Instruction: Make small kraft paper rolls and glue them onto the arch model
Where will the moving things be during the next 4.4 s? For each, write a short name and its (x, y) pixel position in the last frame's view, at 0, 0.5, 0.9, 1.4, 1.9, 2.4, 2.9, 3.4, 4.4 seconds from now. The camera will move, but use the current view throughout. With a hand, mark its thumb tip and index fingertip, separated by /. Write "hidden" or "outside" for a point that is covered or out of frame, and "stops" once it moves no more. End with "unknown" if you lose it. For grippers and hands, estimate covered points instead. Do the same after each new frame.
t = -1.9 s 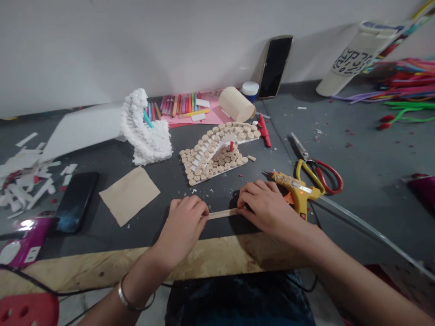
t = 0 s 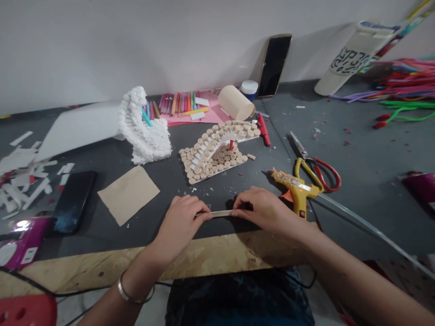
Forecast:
kraft paper strip: (222, 214) (219, 211) (220, 212) (220, 212) (221, 212) (222, 212) (214, 197) (209, 184) (205, 180)
left hand: (211, 211)/(210, 218) (204, 210)/(206, 213) (201, 214)/(208, 216) (197, 216)/(209, 215) (201, 219)/(200, 222) (207, 212)/(206, 215) (200, 194)/(203, 196) (194, 186)/(195, 187) (194, 183)/(196, 181)
right hand: (234, 210)/(235, 212) (236, 207)/(235, 210) (244, 211)/(235, 212) (250, 217)/(234, 212) (249, 220)/(242, 216) (238, 210)/(241, 210) (237, 199)/(226, 198) (224, 182)/(218, 187) (218, 190)/(207, 184)

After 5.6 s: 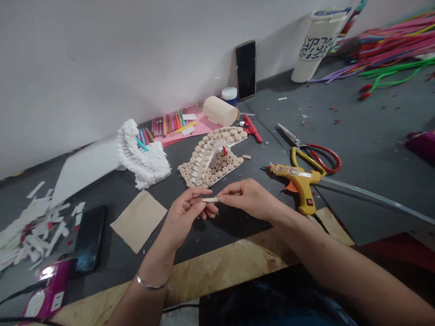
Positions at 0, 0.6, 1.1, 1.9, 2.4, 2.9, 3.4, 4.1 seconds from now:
left hand: (206, 201)/(210, 196) (204, 198)/(204, 199) (205, 197)/(208, 196) (207, 198)/(211, 197) (206, 196)/(205, 196) (208, 197)/(207, 193) (208, 195)/(210, 194) (213, 201)/(207, 204)
right hand: (219, 199)/(216, 202) (218, 201)/(209, 200) (219, 202)/(205, 200) (219, 202)/(208, 202) (218, 202)/(204, 200) (218, 202)/(208, 206) (218, 198)/(211, 198) (217, 200)/(216, 201)

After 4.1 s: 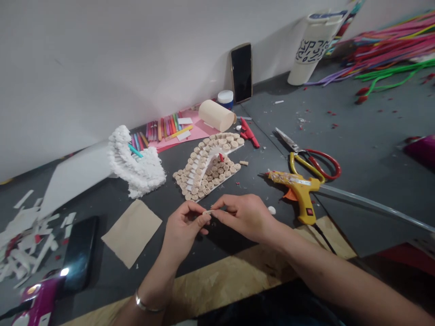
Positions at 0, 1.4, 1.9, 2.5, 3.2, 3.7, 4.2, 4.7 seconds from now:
kraft paper strip: (209, 212) (210, 222) (211, 218) (210, 213) (209, 215) (209, 209) (206, 214) (209, 217)
left hand: (210, 213)/(203, 215) (217, 231)/(203, 224) (217, 225)/(207, 221) (211, 215)/(211, 209) (214, 218)/(206, 213) (211, 212)/(211, 207) (213, 217)/(206, 214) (217, 225)/(205, 219)
right hand: (214, 211)/(213, 212) (212, 224)/(212, 222) (210, 220)/(215, 219) (212, 213)/(214, 212) (214, 216)/(213, 216) (216, 213)/(216, 209) (214, 215)/(216, 218) (211, 217)/(217, 220)

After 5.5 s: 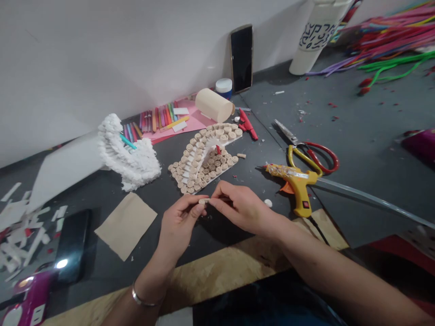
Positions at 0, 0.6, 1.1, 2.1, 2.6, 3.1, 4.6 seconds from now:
left hand: (204, 204)/(208, 199) (211, 213)/(200, 211) (207, 207)/(206, 199) (208, 206)/(203, 204) (211, 209)/(207, 202) stops
right hand: (211, 202)/(215, 205) (208, 210)/(210, 213) (208, 206)/(211, 210) stops

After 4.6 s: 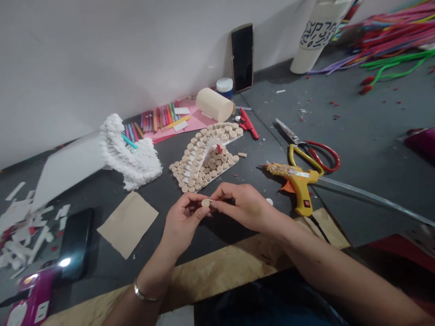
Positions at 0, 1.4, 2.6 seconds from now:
kraft paper strip: (205, 203) (196, 199) (195, 203)
yellow hot glue gun: (297, 179) (297, 179) (308, 175)
left hand: (211, 205)/(207, 201) (194, 203)/(198, 196) (198, 203)/(203, 195)
right hand: (210, 204)/(211, 206) (296, 142)/(292, 143) (293, 199)/(290, 192)

